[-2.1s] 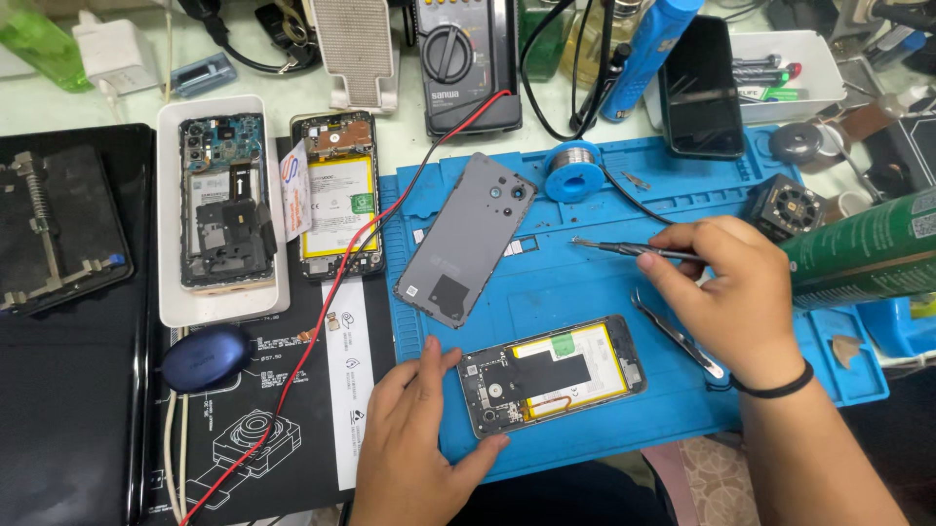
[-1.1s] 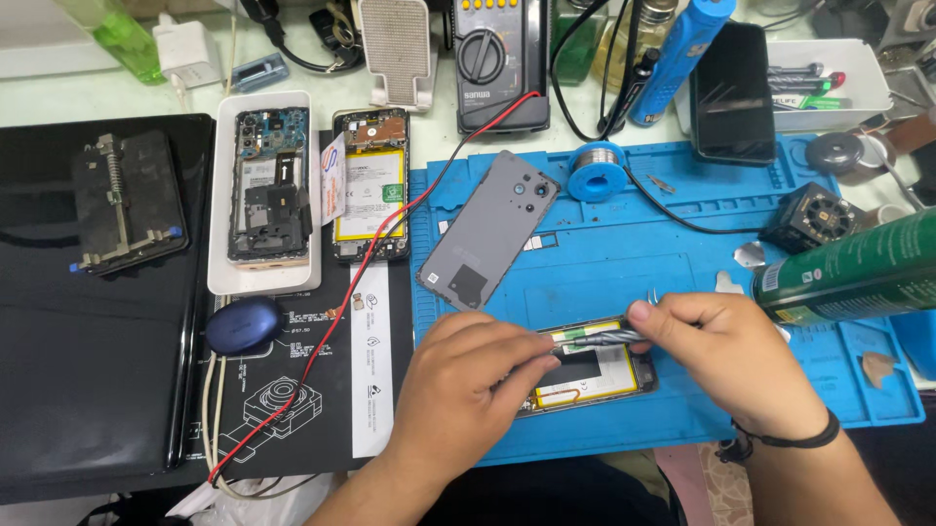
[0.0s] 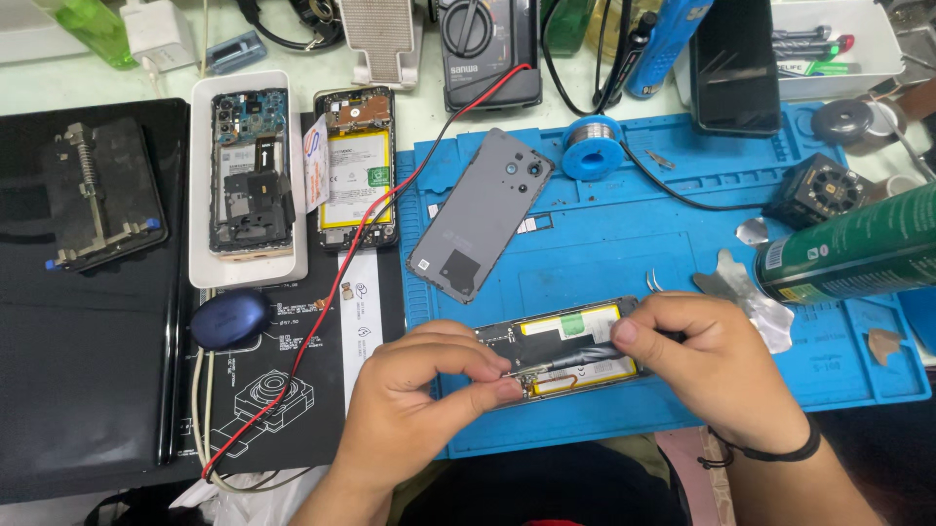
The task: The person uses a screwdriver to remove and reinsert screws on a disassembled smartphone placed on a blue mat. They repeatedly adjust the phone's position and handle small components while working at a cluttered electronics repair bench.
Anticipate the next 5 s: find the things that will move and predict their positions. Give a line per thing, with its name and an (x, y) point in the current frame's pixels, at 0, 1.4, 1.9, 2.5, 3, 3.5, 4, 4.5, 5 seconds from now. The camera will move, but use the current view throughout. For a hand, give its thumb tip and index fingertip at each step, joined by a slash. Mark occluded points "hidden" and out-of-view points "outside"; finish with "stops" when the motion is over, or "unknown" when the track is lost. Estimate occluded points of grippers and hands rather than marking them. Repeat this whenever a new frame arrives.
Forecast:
slim silver-grey precision screwdriver: (597, 352) (718, 291) (699, 289) (673, 284) (676, 286) (673, 292) (669, 297) (670, 370) (666, 379)
left hand: (506, 397)/(496, 378) (504, 413)/(434, 289) (502, 412)/(436, 293) (499, 411)/(436, 297) (489, 406)/(418, 299) (489, 407)/(420, 302) (495, 411)/(433, 308) (585, 417)/(582, 391) (581, 412)/(579, 393)
right hand: (618, 332)/(616, 349) (718, 307)/(732, 281) (694, 308)/(709, 285) (671, 299)/(698, 279) (663, 307)/(696, 280) (669, 305)/(690, 281) (671, 313)/(691, 288) (688, 367)/(692, 368) (692, 371)/(693, 381)

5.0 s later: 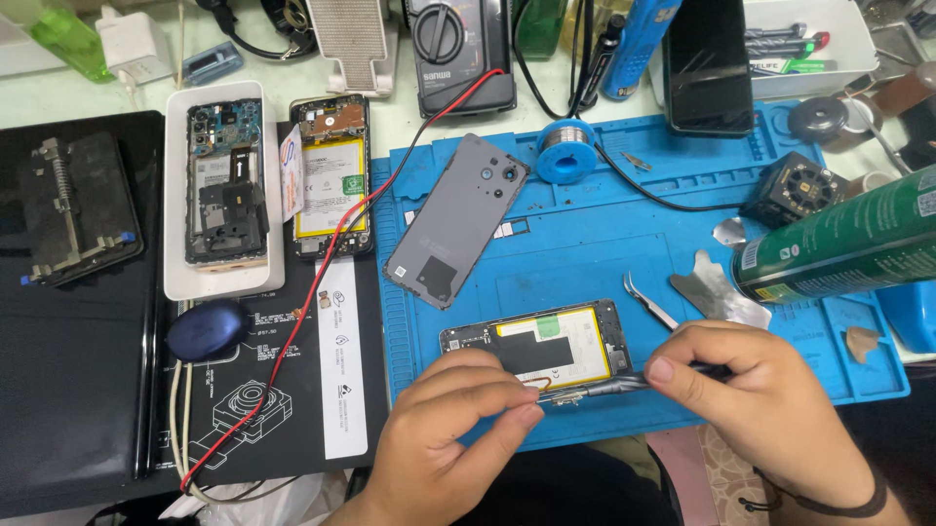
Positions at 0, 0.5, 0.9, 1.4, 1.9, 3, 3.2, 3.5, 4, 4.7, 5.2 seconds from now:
slim silver-grey precision screwdriver: (632, 381) (607, 390) (655, 378) (668, 304) (625, 296) (629, 300) (629, 302) (621, 305) (661, 349) (633, 381) (625, 390)
left hand: (535, 417)/(532, 399) (520, 411)/(529, 399) (525, 445)/(461, 328) (492, 424)/(398, 309) (484, 417)/(402, 307) (475, 410)/(400, 309) (475, 410)/(401, 309) (476, 412)/(404, 313) (509, 413)/(494, 367) (558, 407)/(547, 392) (544, 413)/(545, 395)
right hand: (656, 372)/(658, 383) (626, 392)/(621, 386) (665, 385)/(670, 366) (661, 328)/(671, 298) (632, 315)/(650, 294) (622, 325)/(645, 294) (621, 324)/(646, 297) (624, 322)/(647, 302) (668, 367)/(677, 336) (639, 391)/(641, 384) (642, 398)/(642, 392)

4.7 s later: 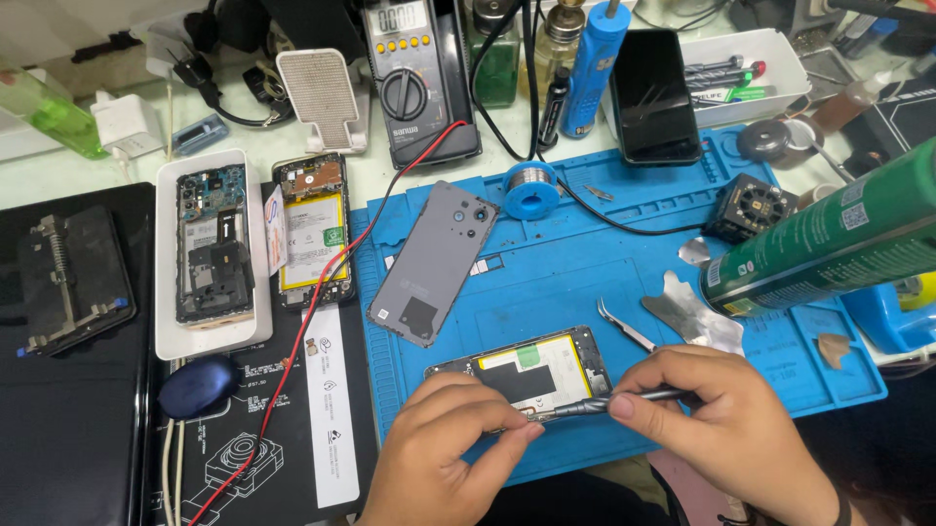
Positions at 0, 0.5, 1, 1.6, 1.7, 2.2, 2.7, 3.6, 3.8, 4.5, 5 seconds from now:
slim silver-grey precision screwdriver: (611, 403) (606, 413) (600, 431) (624, 464) (628, 466) (652, 352) (618, 346) (589, 345) stops
left hand: (533, 436)/(521, 422) (523, 443)/(522, 424) (516, 466)/(510, 449) (547, 503)/(535, 483) (555, 506)/(541, 480) (616, 511)/(589, 387) (615, 499)/(576, 365) (605, 489)/(576, 364) stops
right hand: (617, 413)/(621, 406) (621, 420)/(624, 414) (614, 437)/(609, 429) (649, 474)/(645, 448) (651, 474)/(646, 451) (666, 380)/(671, 353) (629, 366)/(634, 346) (607, 357)/(617, 343) (603, 358)/(621, 338) (605, 362)/(625, 335) (617, 355)/(624, 337)

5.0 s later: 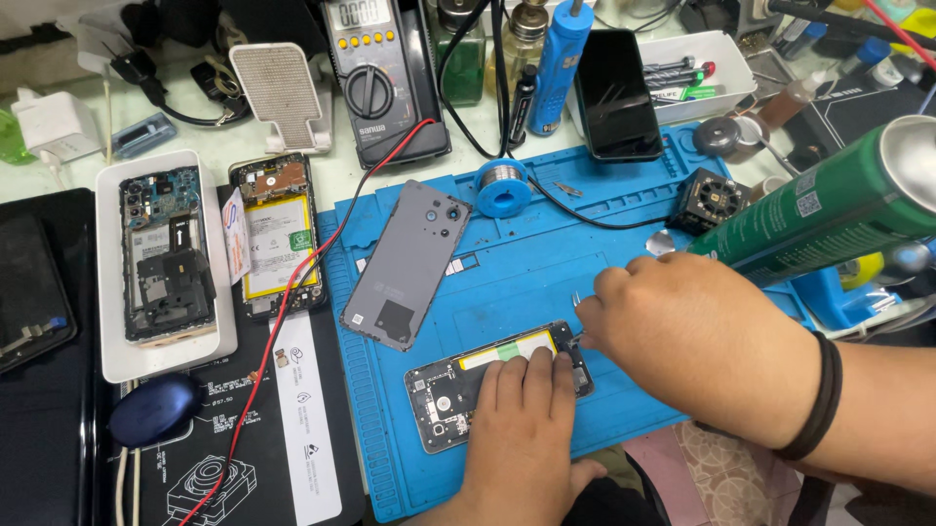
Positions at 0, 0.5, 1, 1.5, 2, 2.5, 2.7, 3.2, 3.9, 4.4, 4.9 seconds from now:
slim silver-grey precision screwdriver: (582, 338) (663, 352) (632, 410) (623, 419) (617, 430) (659, 346) (635, 336) (588, 339) (594, 346) stops
left hand: (599, 479)/(563, 358) (559, 433)/(543, 390) (557, 457)/(552, 422) (537, 455)/(537, 443) (543, 453)/(541, 443) (611, 488)/(595, 400) (612, 486)/(597, 383) (606, 486)/(592, 381) stops
right hand: (607, 343)/(612, 325) (659, 376)/(663, 345) (652, 427)/(646, 403) (649, 432)/(645, 408) (639, 436)/(638, 423) (675, 368)/(685, 341) (638, 357)/(646, 332) (606, 353)/(604, 329) (615, 356)/(625, 334) (601, 359)/(616, 328) (607, 359)/(615, 333)

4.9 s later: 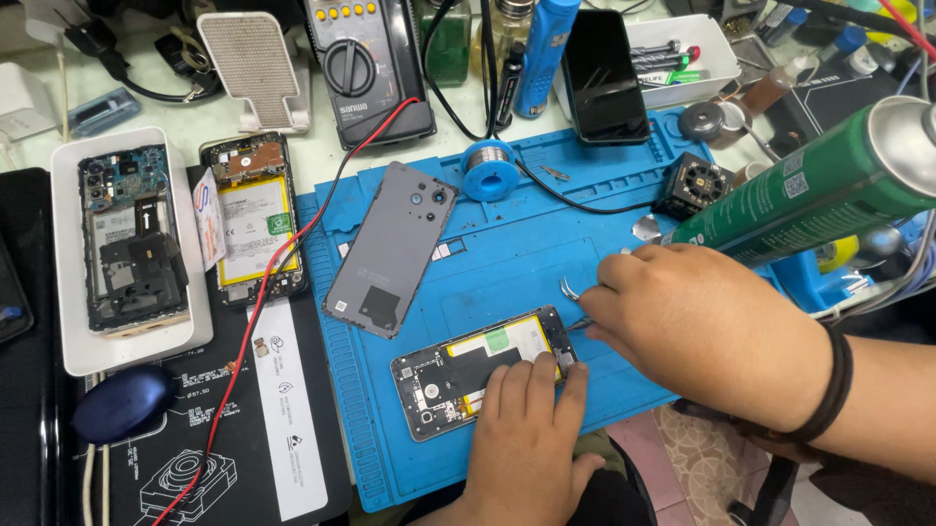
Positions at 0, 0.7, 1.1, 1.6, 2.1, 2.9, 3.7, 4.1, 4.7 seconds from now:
slim silver-grey precision screwdriver: (589, 321) (621, 333) (620, 332) (594, 342) (588, 342) (592, 343) (638, 414) (641, 418) (628, 415)
left hand: (597, 469)/(578, 366) (601, 471)/(579, 365) (602, 471)/(578, 363) (602, 473)/(580, 368) (599, 474)/(575, 366) (598, 490)/(578, 377) (557, 440)/(552, 423) (560, 444)/(550, 427) (552, 446)/(536, 426)
right hand: (598, 340)/(607, 315) (632, 356)/(638, 331) (631, 355)/(634, 330) (615, 360)/(607, 333) (605, 356)/(589, 311) (610, 359)/(616, 334) (664, 443)/(674, 412) (661, 446)/(678, 409) (653, 435)/(661, 404)

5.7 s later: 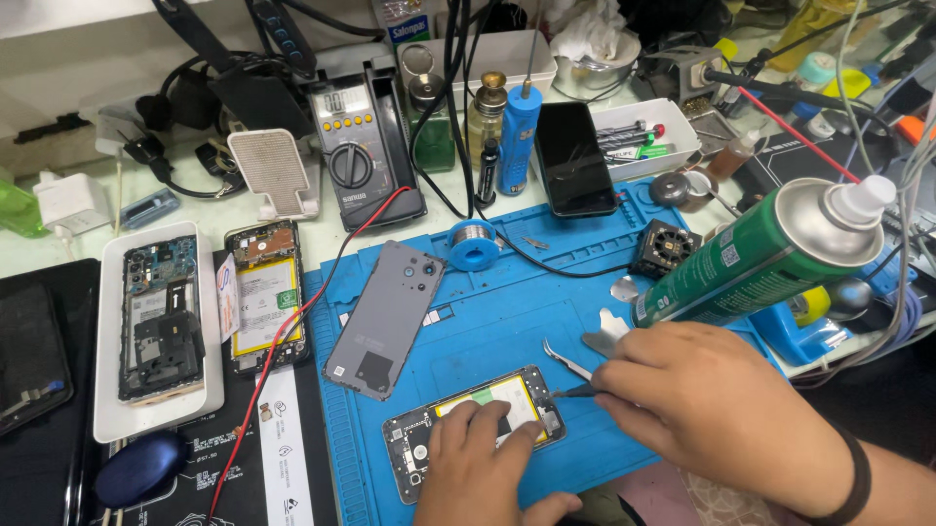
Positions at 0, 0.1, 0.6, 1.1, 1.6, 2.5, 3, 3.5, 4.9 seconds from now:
slim silver-grey precision screwdriver: (597, 389) (590, 392) (571, 401) (543, 394) hidden hidden (548, 398) (543, 400) hidden
left hand: (568, 506)/(537, 422) (556, 482)/(524, 407) (526, 396)/(514, 375) (522, 404)/(512, 375) (517, 408)/(505, 372) (525, 410)/(509, 370) (522, 411)/(510, 372) (520, 408)/(509, 371) (512, 406)/(496, 366)
right hand: (613, 414)/(614, 391) (604, 415)/(605, 391) (588, 418)/(592, 404) (570, 414)/(570, 402) (574, 403)/(566, 382) (577, 410)/(539, 389) (582, 408)/(575, 391) (583, 414)/(571, 394) (557, 403)/(543, 388)

